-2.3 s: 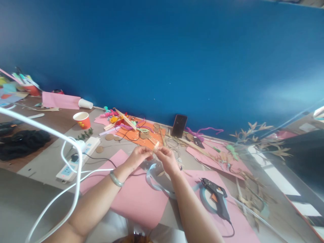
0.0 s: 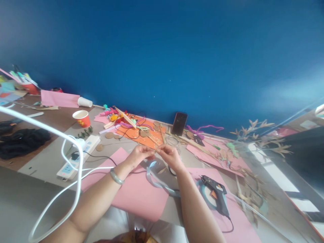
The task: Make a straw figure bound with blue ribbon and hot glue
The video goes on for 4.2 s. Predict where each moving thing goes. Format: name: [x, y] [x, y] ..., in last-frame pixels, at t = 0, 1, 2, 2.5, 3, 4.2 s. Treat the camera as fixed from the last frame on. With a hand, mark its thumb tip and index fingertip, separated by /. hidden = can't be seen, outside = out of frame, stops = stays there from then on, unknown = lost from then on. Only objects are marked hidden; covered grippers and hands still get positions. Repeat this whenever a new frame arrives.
small straw figure: [156, 149] [156, 145] [156, 145] [157, 145] [154, 143] [151, 137]
left hand: [155, 152]/[154, 154] [154, 150]/[153, 153] [154, 150]/[153, 153] [155, 151]/[153, 154] [153, 148]/[152, 150] [148, 143]/[149, 143]
right hand: [157, 150]/[157, 151] [155, 147]/[157, 150] [157, 145]/[157, 150] [157, 145]/[158, 150] [169, 139]/[161, 145] [163, 142]/[166, 137]

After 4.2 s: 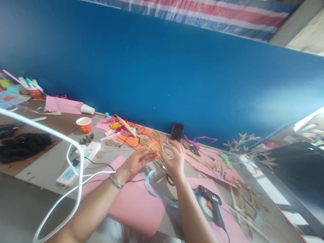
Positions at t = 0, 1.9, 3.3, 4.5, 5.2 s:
small straw figure: [151, 146] [153, 153] [155, 151] [157, 153] [159, 157]
black hot glue gun: [211, 200] [211, 200] [211, 199] [178, 171] [175, 169]
left hand: [148, 151]/[149, 152] [150, 158]/[150, 158] [152, 157]/[151, 160] [154, 159]/[154, 163] [155, 161]/[153, 166]
right hand: [162, 151]/[165, 146] [276, 196]/[281, 210] [207, 205]/[217, 217] [172, 177]/[169, 182] [170, 175]/[168, 179]

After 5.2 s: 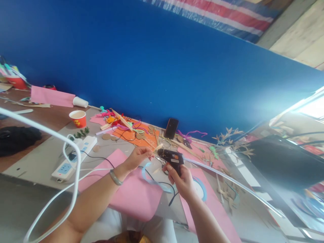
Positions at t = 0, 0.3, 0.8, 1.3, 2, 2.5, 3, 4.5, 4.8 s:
right hand: [168, 164]/[165, 169] [169, 166]/[166, 171] [168, 168]/[170, 178] [169, 168]/[173, 180] [169, 169]/[175, 179] [168, 168]/[172, 176] [169, 168]/[171, 173] [170, 169]/[176, 179] [170, 169]/[175, 179]

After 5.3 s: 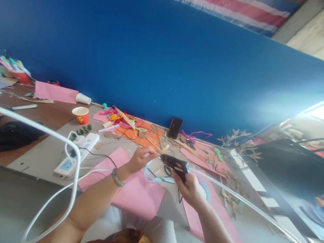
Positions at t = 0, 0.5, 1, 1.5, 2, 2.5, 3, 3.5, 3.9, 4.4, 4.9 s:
small straw figure: [163, 151] [161, 150] [160, 147] [154, 144] [154, 143] [153, 143] [157, 146] stops
black hot glue gun: [177, 165] [177, 164] [186, 159] [197, 172] [201, 184] stops
left hand: [157, 155]/[157, 158] [157, 155]/[156, 158] [155, 153]/[153, 155] [152, 149]/[150, 151] [151, 149]/[150, 150] [151, 148]/[150, 150] [154, 151]/[153, 153] stops
right hand: [173, 171]/[178, 181] [173, 170]/[179, 182] [180, 164]/[179, 172] [190, 177]/[191, 181] [196, 187]/[205, 199] [197, 186]/[206, 194] [157, 152]/[156, 151] [157, 150]/[157, 153] stops

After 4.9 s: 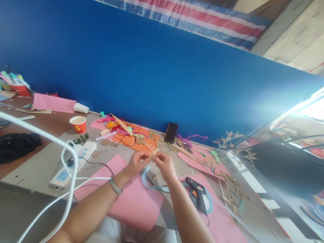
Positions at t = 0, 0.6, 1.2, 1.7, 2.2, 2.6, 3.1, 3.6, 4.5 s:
small straw figure: [155, 153] [156, 152] [154, 152] [155, 152] [156, 152] [155, 152] [154, 151] [151, 150] [150, 147]
black hot glue gun: [197, 189] [197, 189] [197, 189] [197, 189] [197, 189] [197, 189] [197, 189] [197, 189] [231, 187]
left hand: [151, 159]/[150, 161] [150, 157]/[152, 157] [149, 157]/[149, 160] [149, 155]/[151, 159] [151, 157]/[150, 159] [151, 156]/[149, 159] [150, 156]/[148, 158] [148, 155]/[147, 156] [147, 153]/[146, 155]
right hand: [154, 157]/[153, 160] [155, 155]/[155, 158] [152, 157]/[152, 159] [154, 155]/[154, 157] [154, 154]/[155, 158] [154, 155]/[154, 157] [160, 164]/[159, 159] [201, 197]/[207, 202] [222, 193]/[229, 194]

